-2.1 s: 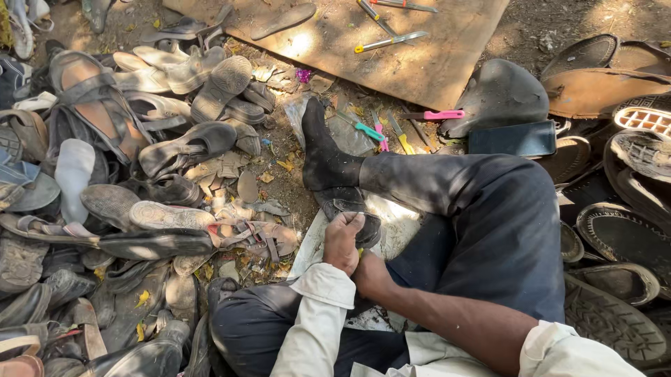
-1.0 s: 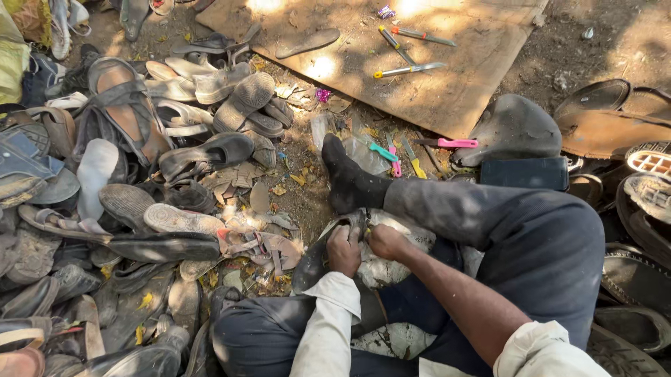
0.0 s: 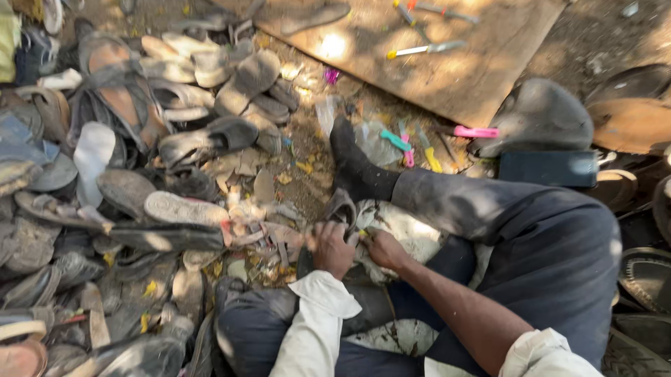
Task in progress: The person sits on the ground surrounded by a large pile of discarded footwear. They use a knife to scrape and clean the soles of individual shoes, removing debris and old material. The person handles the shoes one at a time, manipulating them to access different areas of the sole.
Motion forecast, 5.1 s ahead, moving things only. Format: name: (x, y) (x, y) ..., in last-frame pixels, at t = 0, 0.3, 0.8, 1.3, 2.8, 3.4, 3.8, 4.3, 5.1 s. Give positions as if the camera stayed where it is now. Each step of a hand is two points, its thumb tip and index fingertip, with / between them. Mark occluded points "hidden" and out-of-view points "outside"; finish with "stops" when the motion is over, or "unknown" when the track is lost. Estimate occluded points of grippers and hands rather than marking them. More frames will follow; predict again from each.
yellow-handled knife: (362, 235) (356, 240) (345, 277) (360, 257) (373, 289) (374, 242) (339, 208) hidden hidden
worn dark shoe with brown sole: (335, 225) (332, 218) (312, 224) (336, 214) (348, 223) (348, 243) (340, 241) (337, 238) (340, 231)
left hand: (356, 234)/(346, 228) (339, 228)/(334, 230) (329, 225)/(326, 223) (353, 235)/(323, 215) (357, 218)/(348, 224) (319, 236)/(311, 237) (333, 229)/(315, 240) (330, 235)/(314, 247) (331, 247)/(315, 253)
right hand: (361, 236)/(364, 239) (356, 246)/(361, 249) (356, 288)/(354, 282) (364, 265)/(366, 263) (370, 298)/(378, 295) (379, 254)/(376, 244) (348, 218)/(342, 212) (350, 234)/(347, 229) (363, 261)/(370, 260)

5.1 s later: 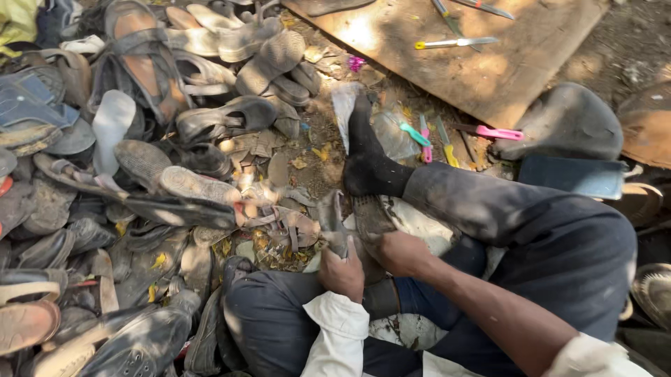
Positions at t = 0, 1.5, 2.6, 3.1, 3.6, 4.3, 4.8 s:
yellow-handled knife: hidden (420, 234) hidden (447, 208) (441, 221) (418, 221) (401, 236)
worn dark shoe with brown sole: (359, 225) (372, 244) hidden hidden hidden hidden hidden
black lace-up shoe: (147, 340) (147, 340) (147, 340) outside (195, 272) (338, 200) (341, 198)
left hand: (350, 240)/(334, 245) (228, 116)/(235, 110) (228, 255)/(227, 253) outside (206, 318)/(203, 305) (350, 239)/(343, 231) (355, 225)/(353, 222)
right hand: (380, 256)/(386, 256) (418, 247)/(425, 239) (469, 209)/(465, 217) (434, 233)/(431, 247) (429, 240)/(427, 251) (423, 237)/(424, 256) (413, 246)/(422, 256)

